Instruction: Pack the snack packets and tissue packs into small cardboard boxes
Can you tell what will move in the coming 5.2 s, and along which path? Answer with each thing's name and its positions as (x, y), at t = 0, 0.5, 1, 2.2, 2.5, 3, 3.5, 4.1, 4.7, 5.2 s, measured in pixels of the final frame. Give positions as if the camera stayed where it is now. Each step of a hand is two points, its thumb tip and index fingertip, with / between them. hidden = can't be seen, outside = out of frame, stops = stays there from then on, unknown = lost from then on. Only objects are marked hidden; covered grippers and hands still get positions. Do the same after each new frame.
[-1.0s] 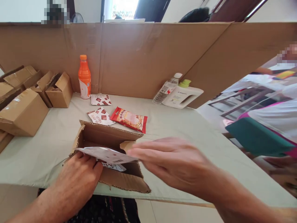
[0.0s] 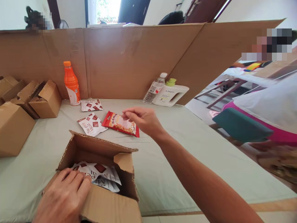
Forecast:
red snack packet: (121, 124) (125, 128) hidden (91, 159) (88, 163) (88, 169) stops
white snack packet with brown squares: (92, 125) (92, 125) (92, 125) (92, 125) (92, 125) (92, 125) (90, 125) (123, 162) (86, 169) (90, 154)
left hand: (74, 194)/(89, 183) (75, 190)/(90, 181) (76, 189)/(88, 188) (72, 203)/(86, 186) (79, 202)/(92, 177) (83, 180)/(90, 175) (87, 178)/(91, 176) (81, 198)/(95, 171) (81, 196)/(95, 169) (80, 200)/(93, 171)
right hand: (124, 116)/(119, 117) (124, 126)/(125, 125) unknown

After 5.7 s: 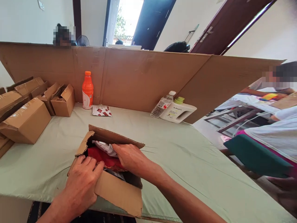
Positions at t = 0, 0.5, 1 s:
right hand: (117, 156)/(116, 155) (112, 158)/(104, 150) (110, 155)/(103, 146)

